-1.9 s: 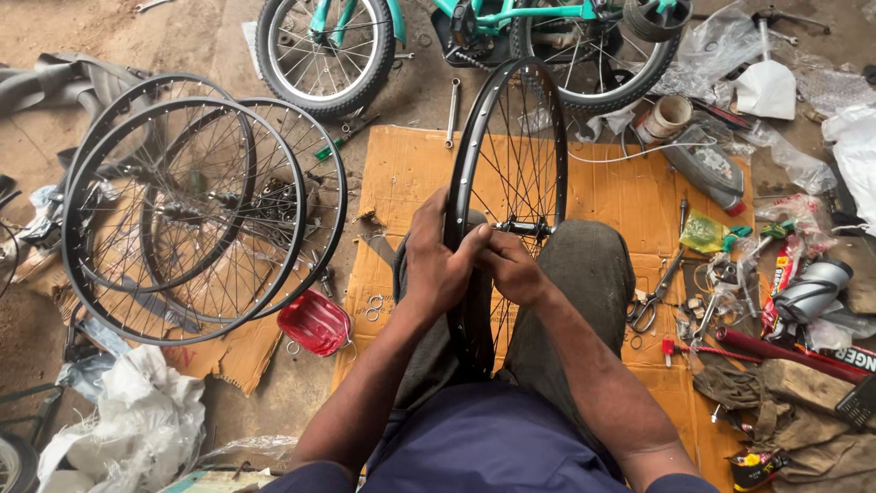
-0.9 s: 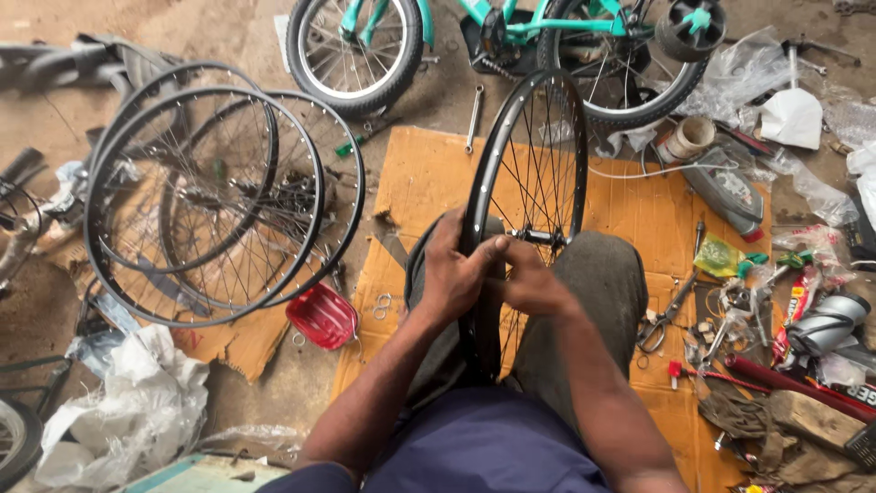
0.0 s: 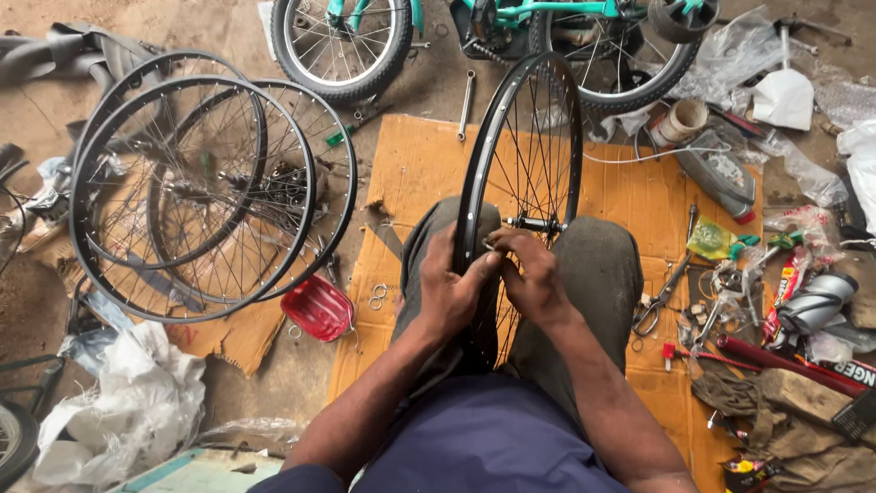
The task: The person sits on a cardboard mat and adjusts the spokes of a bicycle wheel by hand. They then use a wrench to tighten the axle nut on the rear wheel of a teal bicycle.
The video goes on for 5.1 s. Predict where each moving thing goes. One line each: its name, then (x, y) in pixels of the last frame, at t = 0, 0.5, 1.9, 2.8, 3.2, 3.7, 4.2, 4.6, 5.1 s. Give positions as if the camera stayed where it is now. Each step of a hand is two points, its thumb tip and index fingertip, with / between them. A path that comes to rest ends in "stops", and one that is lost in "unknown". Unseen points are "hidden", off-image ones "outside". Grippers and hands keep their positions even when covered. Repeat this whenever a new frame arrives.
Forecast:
left hand: (493, 257)/(472, 224) (499, 214)/(482, 188) (499, 246)/(474, 205) (497, 235)/(473, 200) (496, 266)/(470, 219) (500, 227)/(480, 197) (495, 230)/(475, 195) (499, 267)/(473, 226) (500, 231)/(476, 195)
right hand: (497, 255)/(496, 242) (480, 260)/(476, 242) (501, 253)/(507, 239) (482, 260)/(486, 240) (494, 246)/(492, 229) (480, 245)/(486, 234) (471, 237)/(472, 229) (498, 262)/(502, 250) (485, 229)/(469, 216)

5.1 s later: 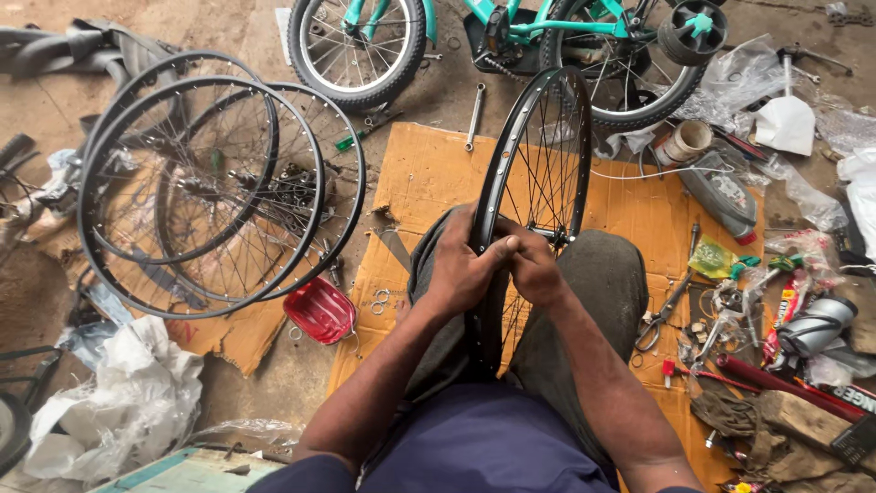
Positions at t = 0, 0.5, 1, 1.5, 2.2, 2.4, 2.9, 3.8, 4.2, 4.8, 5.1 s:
black spoked bicycle wheel without tire: (534, 231) (534, 234) (531, 237) (533, 233) (535, 232) (533, 222) (533, 224) (532, 232) (533, 233) (526, 237) (522, 248)
small round metal spoke key: (506, 253) (505, 249) (504, 244) (508, 237) (513, 228) (514, 225) (500, 225) (500, 226) (508, 246) (534, 237) (547, 233)
left hand: (513, 242)/(491, 206) (511, 247)/(492, 220) (509, 271)/(485, 234) (510, 249)/(491, 220) (506, 251)/(491, 219) (509, 255)/(490, 220) (509, 267)/(476, 213) (510, 249)/(485, 205) (519, 264)/(491, 214) (503, 264)/(474, 216) (513, 286)/(486, 235)
right hand: (497, 240)/(481, 227) (495, 268)/(503, 251) (514, 259)/(514, 239) (487, 260)/(501, 252) (492, 254)/(481, 233) (517, 237)/(523, 226) (498, 236)/(490, 216) (506, 242)/(503, 226) (512, 248)/(504, 234) (489, 265)/(495, 252) (570, 255)/(555, 233)

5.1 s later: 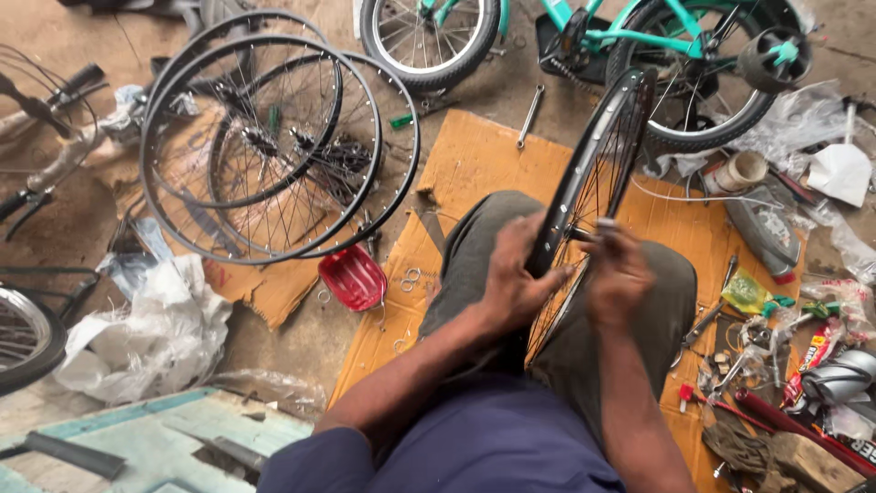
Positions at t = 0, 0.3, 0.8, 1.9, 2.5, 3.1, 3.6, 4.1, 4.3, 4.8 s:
black spoked bicycle wheel without tire: (589, 230) (554, 203) (536, 180) (557, 193) (536, 191) (526, 194) (525, 201) (298, 41) (238, 131) (191, 226)
small round metal spoke key: (605, 225) (595, 210) (583, 194) (599, 166) (602, 165) (584, 174) (565, 184) (596, 190) (591, 198) (576, 208)
left hand: (572, 267)/(556, 213) (612, 260)/(591, 199) (512, 186)/(524, 143) (534, 162)/(522, 172) (529, 163)/(519, 174) (535, 120)/(535, 137) (578, 155)/(557, 158) (168, 7)/(191, 9) (191, 110)/(187, 103) (269, 236)/(277, 227)
right hand: (626, 248)/(612, 226) (771, 203)/(724, 187) (554, 225)/(571, 176) (577, 171)/(578, 182) (579, 175)/(579, 183) (566, 177)/(568, 191) (550, 191)/(555, 204) (580, 203)/(593, 212) (578, 211)/(587, 214) (564, 223)/(574, 218)

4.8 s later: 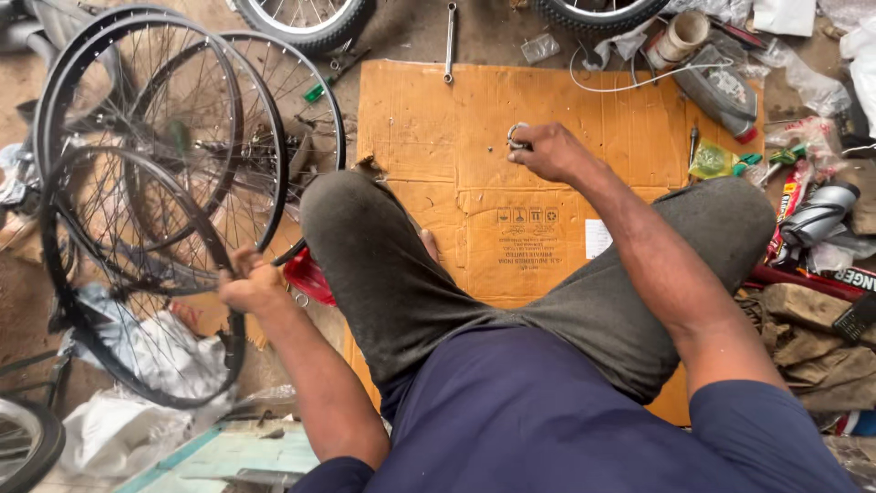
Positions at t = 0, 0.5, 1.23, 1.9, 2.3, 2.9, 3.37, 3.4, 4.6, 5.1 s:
small round metal spoke key: (517, 137) (576, 69) (520, 151) stops
long silver ring wrench: (450, 44) (450, 44) (450, 44) (489, 48) outside outside outside outside outside (581, 27)
left hand: (217, 264)/(222, 252) (361, 20)/(354, 15) (480, 28)/(472, 10) outside outside outside outside outside outside outside
right hand: (511, 157)/(519, 148) (570, 98)/(572, 77) (500, 110)/(518, 111) (486, 59)/(491, 62) outside outside outside outside outside (568, 49)/(570, 58)

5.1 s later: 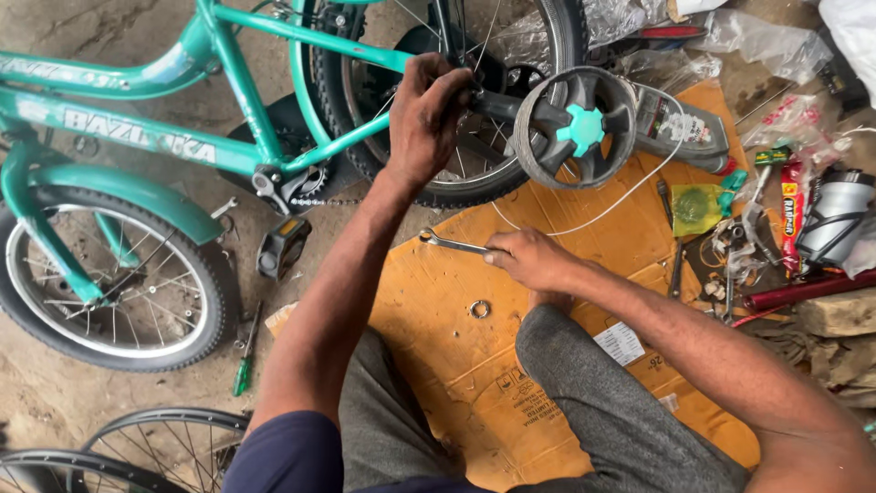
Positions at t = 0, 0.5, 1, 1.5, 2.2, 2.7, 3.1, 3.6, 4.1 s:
long silver ring wrench: (493, 252) (558, 200) (599, 121) (574, 90) (554, 54) (512, 43) (547, 25) (605, 51) (645, 28)
black training wheel with teal hub: (576, 129) (576, 129) (569, 138) (570, 137) (569, 136) (573, 136) (573, 137) (565, 144) (547, 175)
left hand: (461, 92)/(462, 70) (484, 84)/(442, 82) (469, 99)/(439, 94) (466, 103)/(436, 97) (460, 108)/(443, 85) (476, 82)/(464, 63) (446, 59)/(428, 69) (399, 133)/(403, 149) (473, 27)/(429, 25)
right hand: (486, 257)/(492, 254) (531, 199)/(547, 204) (592, 106)/(544, 107) (546, 112)/(511, 116) (554, 92)/(502, 97) (530, 91)/(499, 93) (532, 91)/(499, 89) (512, 98)/(486, 102) (502, 110)/(487, 133)

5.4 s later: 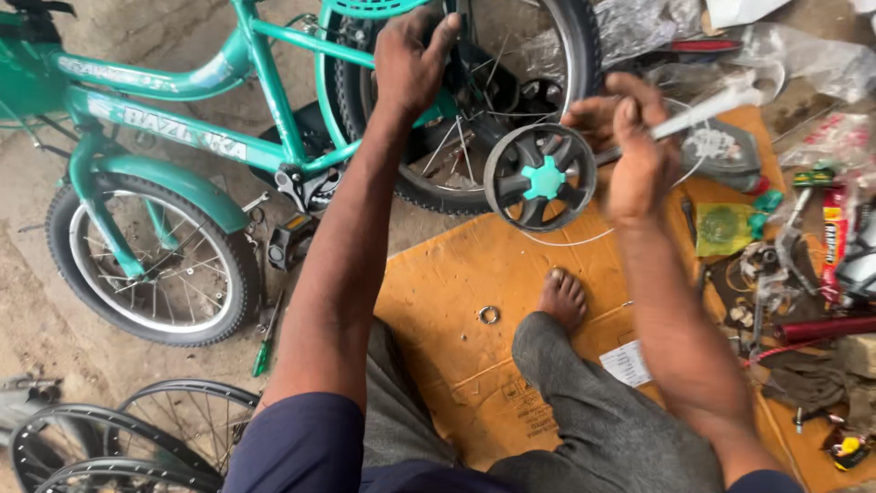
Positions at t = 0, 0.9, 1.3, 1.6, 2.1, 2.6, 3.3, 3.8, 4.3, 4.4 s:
long silver ring wrench: (664, 130) (667, 114) (696, 189) (559, 131) (580, 199) (564, 227) (536, 120) (500, 90) (509, 105) (519, 104)
black training wheel with teal hub: (541, 178) (538, 149) (534, 198) stops
left hand: (457, 24)/(442, 23) (476, 41)/(442, 40) (474, 33)/(438, 49) (460, 15)/(440, 45) (468, 23)/(439, 46) unknown
right hand: (633, 116)/(616, 97) (637, 88)/(603, 76) (664, 159)/(666, 131) (528, 124)/(517, 103) (588, 156)/(567, 140) (549, 183)/(549, 167) (527, 130)/(529, 118) (490, 104)/(521, 91) (507, 114)/(511, 97) (522, 105)/(552, 93)

